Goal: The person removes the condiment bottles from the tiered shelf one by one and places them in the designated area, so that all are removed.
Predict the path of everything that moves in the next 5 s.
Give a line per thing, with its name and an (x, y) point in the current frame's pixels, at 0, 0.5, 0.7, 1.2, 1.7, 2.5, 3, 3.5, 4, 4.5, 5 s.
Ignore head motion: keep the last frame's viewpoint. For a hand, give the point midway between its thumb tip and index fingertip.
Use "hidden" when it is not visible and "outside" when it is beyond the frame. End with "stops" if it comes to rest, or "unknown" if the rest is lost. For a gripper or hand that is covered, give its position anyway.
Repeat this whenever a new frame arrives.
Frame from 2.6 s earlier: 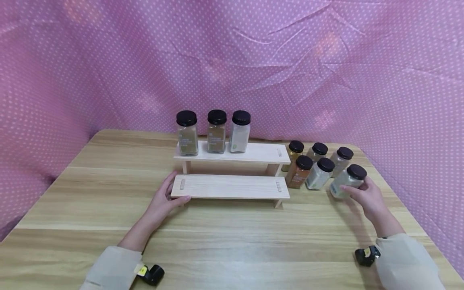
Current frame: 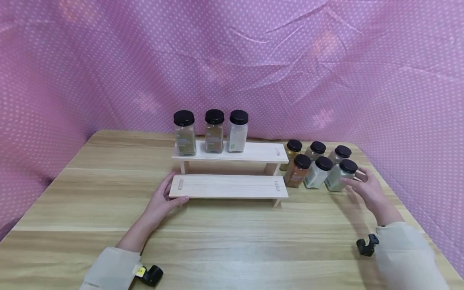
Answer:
right hand: (346, 171) (351, 163) (354, 156) (347, 138) (317, 131) (277, 132) (256, 135) (239, 135) (233, 134) stops

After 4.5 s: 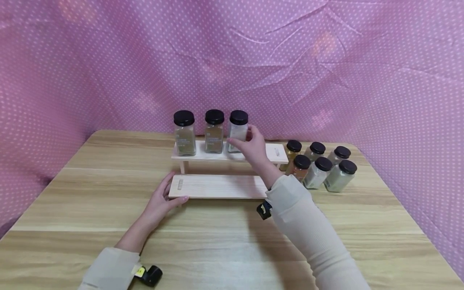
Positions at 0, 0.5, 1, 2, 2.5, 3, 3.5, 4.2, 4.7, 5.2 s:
white spice jar with black lid: (238, 132) (240, 134) (246, 136) (276, 161) (295, 177) (308, 187) (311, 190) (306, 192) stops
right hand: (231, 133) (233, 134) (239, 137) (270, 162) (289, 177) (302, 188) (305, 190) (301, 192) stops

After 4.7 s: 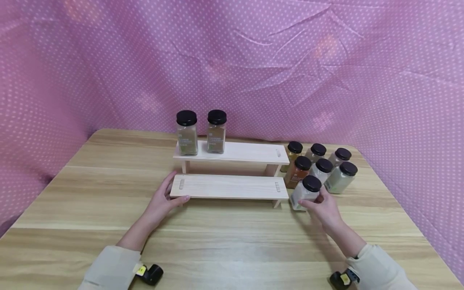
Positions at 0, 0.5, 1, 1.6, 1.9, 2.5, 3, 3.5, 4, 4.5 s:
right hand: (299, 192) (299, 194) (301, 194) (304, 190) (306, 183) (307, 169) (299, 154) (280, 141) (254, 137) (234, 134)

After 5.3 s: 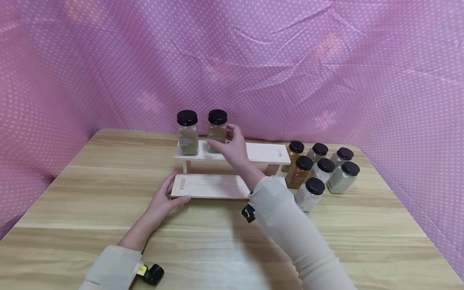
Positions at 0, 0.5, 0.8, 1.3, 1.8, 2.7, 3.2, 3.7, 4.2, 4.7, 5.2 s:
brown spice jar with black lid: (217, 131) (217, 131) (217, 131) (219, 133) (226, 135) (256, 141) (274, 149) (301, 160) (332, 167) (352, 175) (353, 185)
right hand: (214, 133) (212, 132) (212, 132) (213, 133) (221, 135) (250, 143) (267, 149) (295, 162) (326, 168) (347, 178) (347, 187)

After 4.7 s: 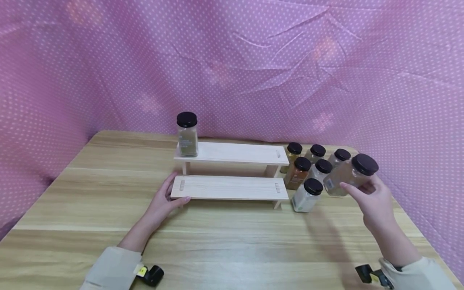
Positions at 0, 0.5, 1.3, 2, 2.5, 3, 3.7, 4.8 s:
brown spice jar with black lid: (349, 176) (350, 186) (337, 194) (332, 197) stops
right hand: (345, 179) (345, 188) (330, 193) (325, 196) (322, 197) (322, 196) (323, 193) (335, 165)

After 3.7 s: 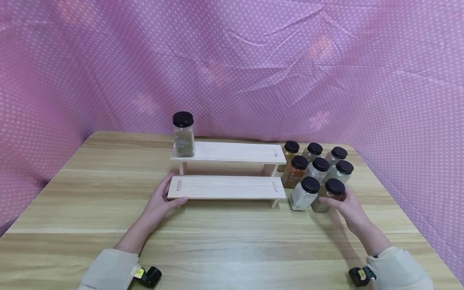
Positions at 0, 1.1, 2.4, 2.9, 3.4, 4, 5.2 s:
right hand: (320, 191) (331, 163) (265, 138) (236, 139) (212, 139) (190, 136) (178, 134)

